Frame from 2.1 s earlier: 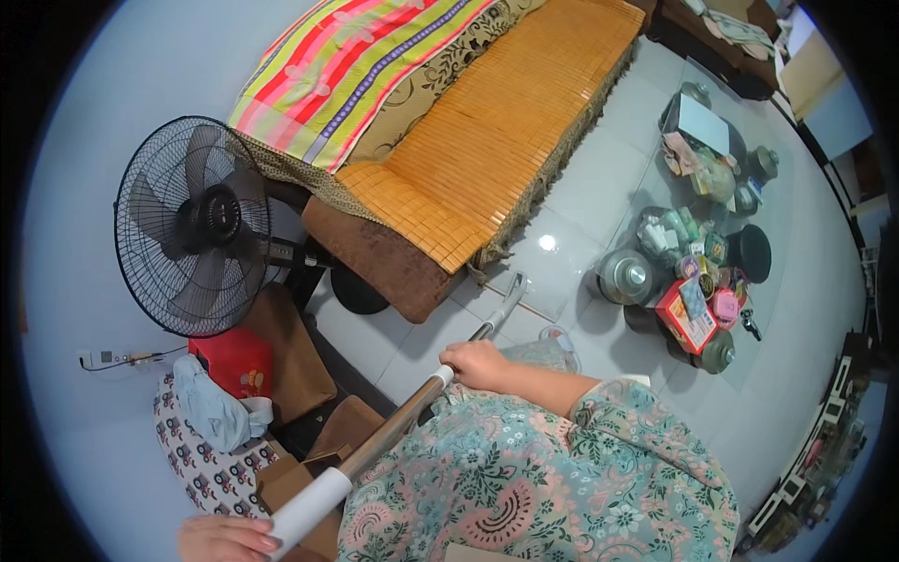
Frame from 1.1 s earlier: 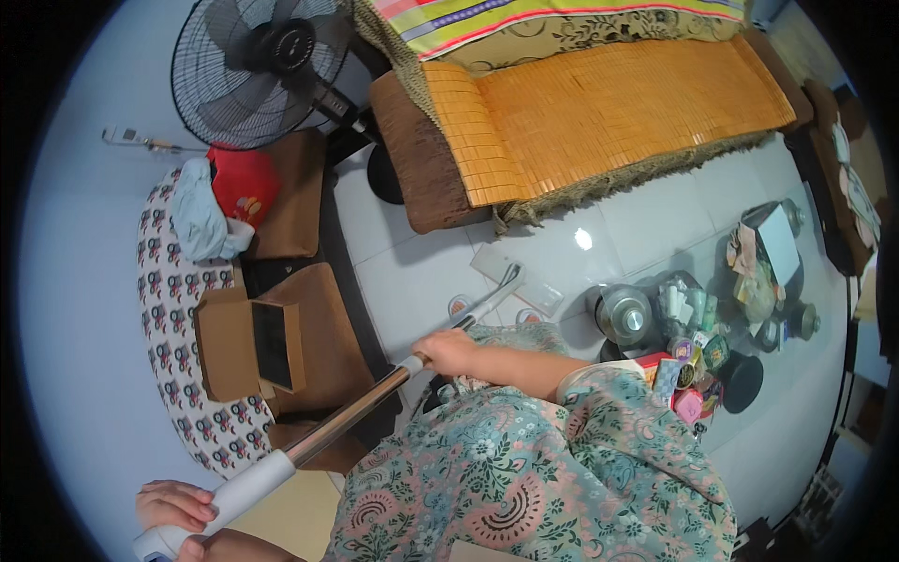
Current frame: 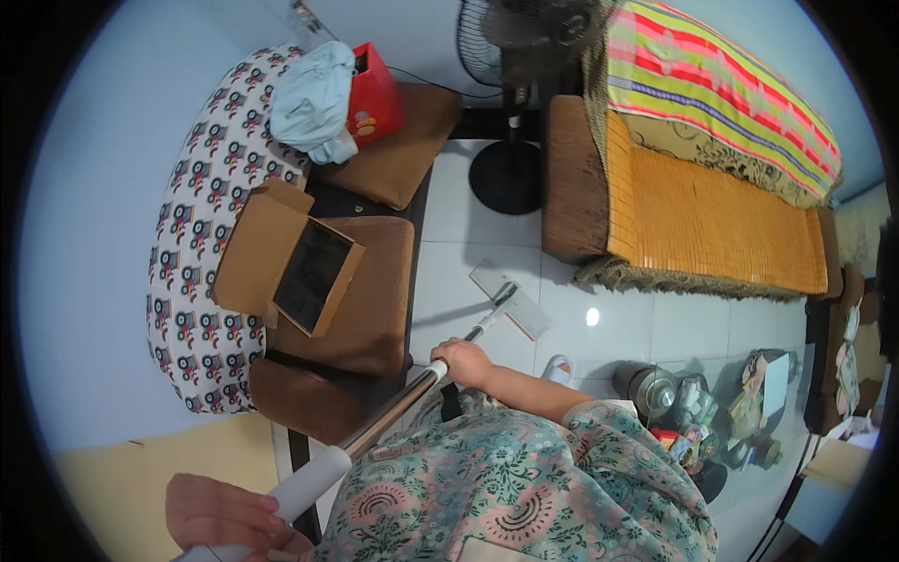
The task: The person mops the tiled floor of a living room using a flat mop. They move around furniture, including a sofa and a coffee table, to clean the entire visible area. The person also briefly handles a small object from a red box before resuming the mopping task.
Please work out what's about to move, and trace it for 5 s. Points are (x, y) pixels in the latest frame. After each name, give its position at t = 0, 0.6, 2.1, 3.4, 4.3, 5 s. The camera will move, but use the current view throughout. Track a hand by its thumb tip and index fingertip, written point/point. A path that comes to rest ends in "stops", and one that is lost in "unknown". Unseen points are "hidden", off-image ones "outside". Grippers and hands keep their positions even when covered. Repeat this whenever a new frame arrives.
flat mop with white grip: (414, 393) (370, 263) (364, 245) (433, 183) (421, 202) (451, 212)
left hand: (274, 560)/(256, 538) (245, 462)/(228, 437) (237, 310)/(238, 305) (359, 255)/(352, 246) (296, 261)/(292, 252) (308, 248)/(306, 228)
right hand: (445, 367)/(437, 362) (401, 241)/(402, 236) (406, 258)/(403, 245) (454, 192)/(450, 187) (455, 215)/(447, 209) (487, 228)/(483, 218)

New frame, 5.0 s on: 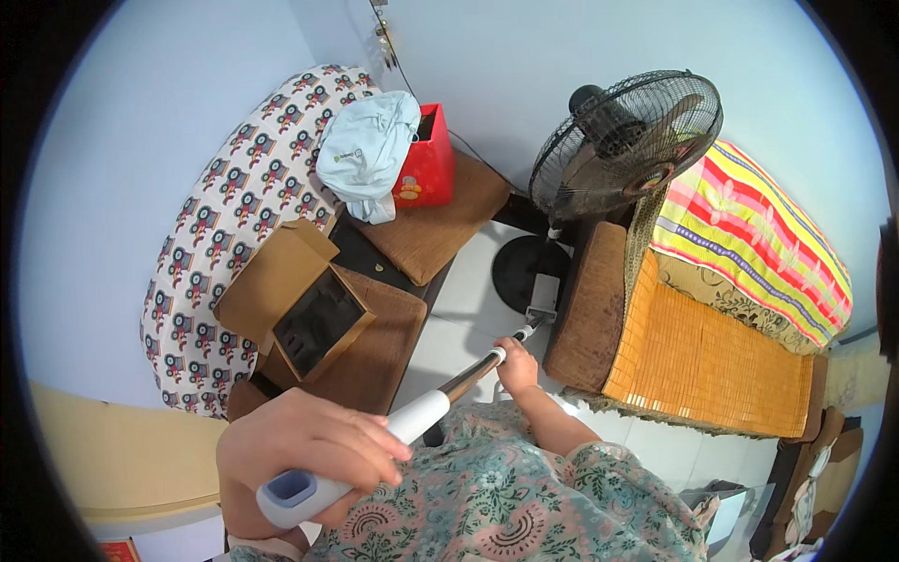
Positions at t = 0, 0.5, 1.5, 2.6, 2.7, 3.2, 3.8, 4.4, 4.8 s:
flat mop with white grip: (475, 372) (500, 335) (452, 278) (421, 185) (431, 178) (469, 159) (427, 178) (367, 213) (400, 216)
left hand: (367, 491)/(370, 485) (419, 416)/(425, 410) (381, 274)/(333, 231) (334, 139)/(321, 145) (353, 137)/(342, 134) (393, 105)/(389, 103) (352, 145)/(348, 137) (248, 200)/(241, 194) (316, 209)/(309, 208)
right hand: (500, 355)/(498, 345) (518, 321)/(518, 317) (459, 292)/(452, 286) (450, 220)/(452, 216) (453, 213)/(460, 210) (497, 201)/(502, 199) (447, 209)/(455, 205) (410, 236)/(412, 231) (447, 221)/(441, 227)

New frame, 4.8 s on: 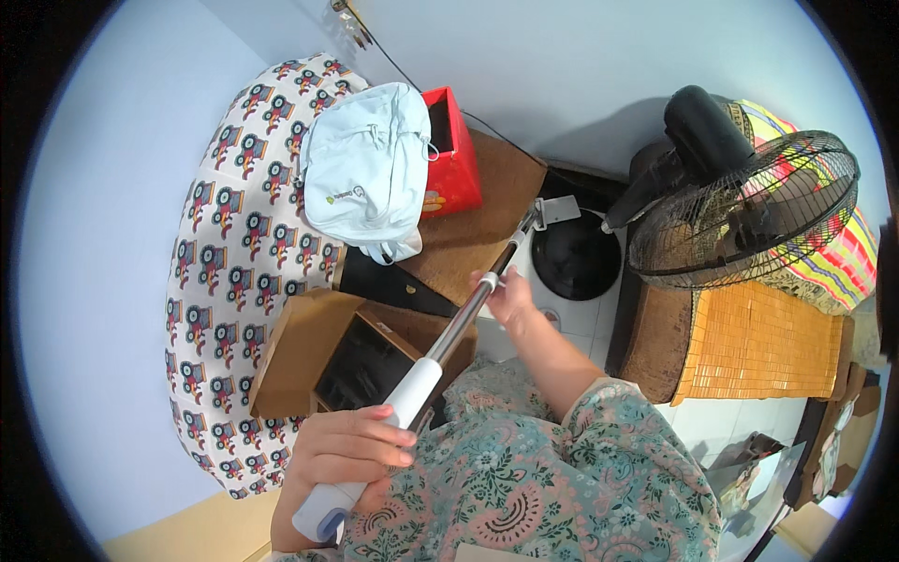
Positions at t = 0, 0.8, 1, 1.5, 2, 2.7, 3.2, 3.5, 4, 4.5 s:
flat mop with white grip: (464, 318) (496, 239) (520, 231) (505, 252) (508, 183) (519, 66) (491, 35) (471, 48) (469, 52) (478, 40)
light blue backpack: (365, 169) (365, 169) (365, 169) (365, 169) (365, 169) (370, 168) (379, 174) (384, 187) (356, 167) (414, 39)
left hand: (394, 474)/(380, 467) (441, 315)/(438, 305) (467, 288)/(463, 275) (452, 331)/(453, 315) (448, 194)/(460, 180) (345, 217)/(308, 214) (349, 196)/(354, 201) (362, 236)/(353, 263) (305, 202)/(309, 200) outside
right hand: (502, 260)/(494, 264) (503, 219)/(506, 221) (529, 216)/(532, 217) (517, 228)/(521, 230) (534, 181)/(527, 183) (499, 65)/(505, 65) (471, 42)/(474, 43) (452, 51)/(460, 52) (446, 57)/(454, 58) (462, 53)/(460, 39)

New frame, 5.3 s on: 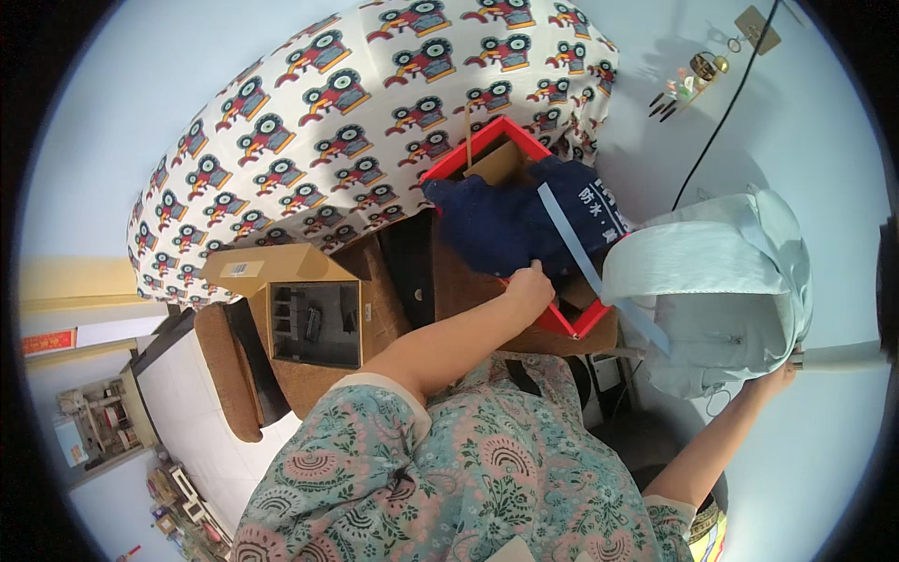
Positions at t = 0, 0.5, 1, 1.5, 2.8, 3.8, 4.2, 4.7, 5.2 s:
flat mop with white grip: (801, 361) (790, 334) (743, 271) (715, 255) (700, 252) (738, 312) (729, 287) (741, 282) (750, 278)
light blue backpack: (716, 295) (688, 278) (634, 246) (615, 230) (603, 222) (645, 264) (631, 251) (652, 261) (658, 263)
red cardboard box: (527, 228) (504, 274) (502, 277) (508, 275) (525, 276) (567, 263) (567, 272) stops
left hand: (534, 293)/(539, 281) (532, 358)/(532, 357) (513, 334)/(525, 321) (411, 309)/(412, 301) (405, 238)/(412, 231) (501, 165)/(500, 159) (439, 260)/(429, 254) (451, 238)/(437, 244) (438, 250)/(435, 259)
right hand: (784, 339)/(788, 331) (767, 310)/(777, 301) (711, 252)/(713, 253) (685, 238)/(688, 241) (673, 238)/(675, 246) (717, 292)/(716, 304) (701, 275)/(703, 273) (711, 272)/(717, 262) (731, 268)/(726, 257)

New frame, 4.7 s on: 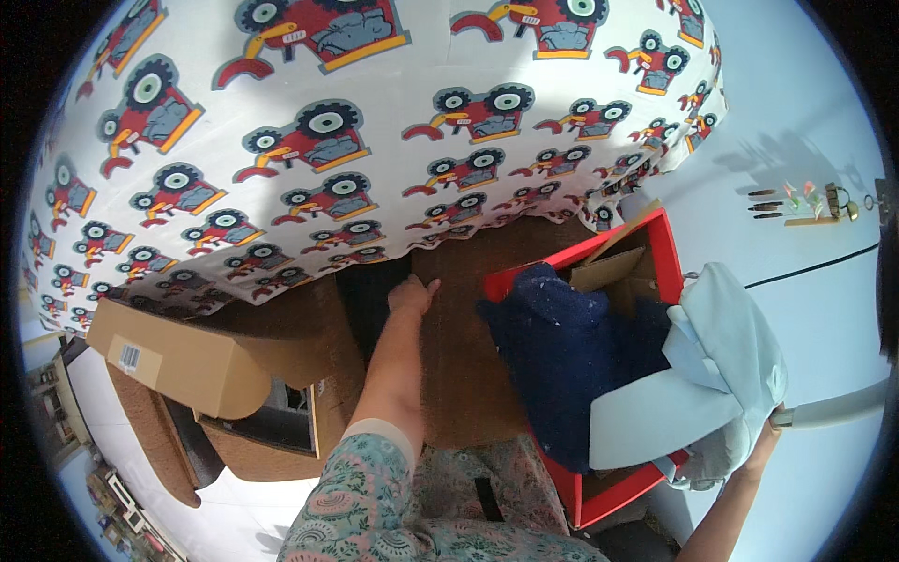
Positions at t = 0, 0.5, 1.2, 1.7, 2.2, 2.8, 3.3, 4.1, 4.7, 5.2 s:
flat mop with white grip: (784, 417) (789, 411) (742, 401) (762, 483) (727, 523) (738, 535) (752, 515) (727, 536) outside outside
light blue backpack: (709, 379) (712, 374) (629, 344) (693, 385) (662, 437) (808, 350) (493, 183) (641, 270) stops
red cardboard box: (597, 358) (597, 358) (597, 358) (552, 369) (546, 379) stops
brown seat cushion: (478, 351) (468, 356) (427, 406) (440, 392) stops
left hand: (437, 280)/(413, 282) (416, 293)/(408, 302) (390, 361)/(386, 364) (497, 418)/(492, 370) (751, 495)/(766, 486) unknown
right hand: (761, 402)/(764, 387) (777, 399)/(770, 379) (718, 382)/(720, 382) (759, 464)/(751, 468) (726, 513)/(722, 508) (745, 521)/(748, 509) (763, 498)/(759, 490) (687, 486)/(702, 479) (534, 508)/(543, 508) (443, 554)/(454, 549)

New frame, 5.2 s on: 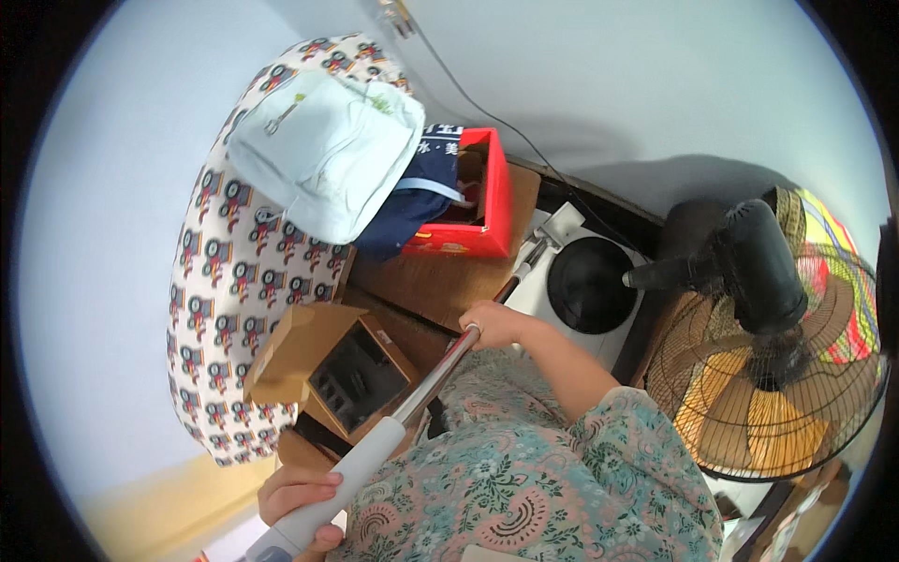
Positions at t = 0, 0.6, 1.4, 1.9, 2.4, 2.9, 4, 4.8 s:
flat mop with white grip: (438, 372) (448, 460) outside outside outside outside outside outside
left hand: (341, 527)/(322, 497) outside outside outside outside outside outside outside
right hand: (473, 346)/(477, 335) (472, 411)/(475, 397) (427, 530)/(426, 521) (459, 553)/(457, 541) outside outside outside outside

